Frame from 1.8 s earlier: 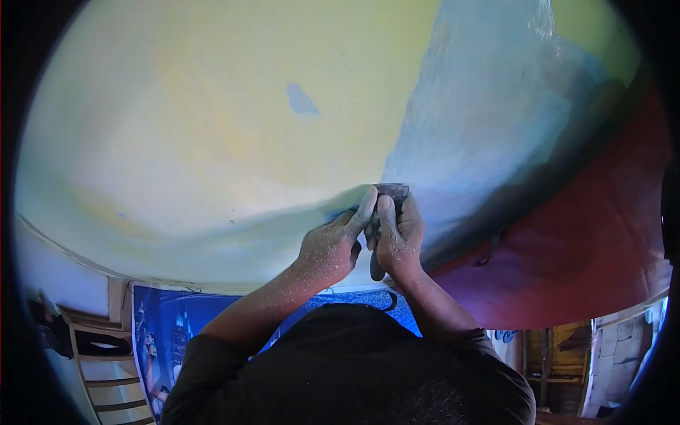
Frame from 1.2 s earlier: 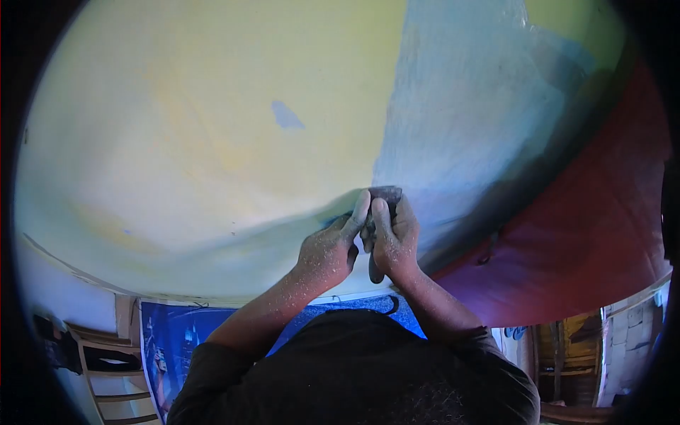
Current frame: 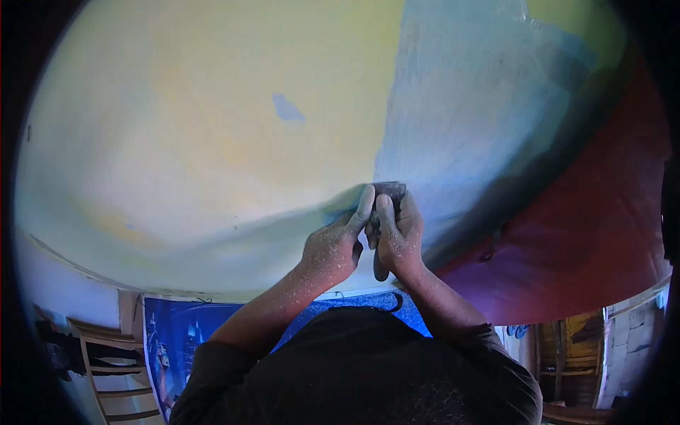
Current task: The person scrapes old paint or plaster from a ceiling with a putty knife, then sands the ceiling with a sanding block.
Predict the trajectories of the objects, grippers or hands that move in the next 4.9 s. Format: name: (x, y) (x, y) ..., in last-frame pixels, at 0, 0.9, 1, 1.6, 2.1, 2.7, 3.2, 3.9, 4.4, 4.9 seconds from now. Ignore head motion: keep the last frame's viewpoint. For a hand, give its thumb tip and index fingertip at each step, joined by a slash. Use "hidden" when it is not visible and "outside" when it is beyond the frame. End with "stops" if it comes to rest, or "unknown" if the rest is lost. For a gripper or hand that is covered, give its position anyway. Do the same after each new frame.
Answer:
metal putty knife: (386, 217) (385, 211) (385, 212) (388, 213) (393, 225) (409, 253) (428, 270) (430, 270) (421, 266) (392, 221)
dark sanding block: (345, 216) (346, 217) (346, 217) (345, 218) (351, 231) (364, 161) (379, 199) (425, 151) (366, 220) (349, 243)
left hand: (354, 242)/(364, 187) (353, 244)/(366, 191) (352, 245)/(366, 193) (352, 245)/(368, 192) (357, 249)/(366, 198) (353, 177)/(362, 151) (366, 209)/(383, 196) (406, 172)/(427, 153) (358, 231)/(368, 215) (345, 257)/(349, 217)
right hand: (384, 196)/(374, 197) (384, 190)/(375, 190) (383, 192)/(375, 193) (384, 193)/(376, 193) (390, 203)/(385, 203) (403, 259)/(402, 229) (425, 277)/(425, 248) (433, 268)/(419, 266) (418, 260)/(413, 251) (390, 213)/(386, 213)

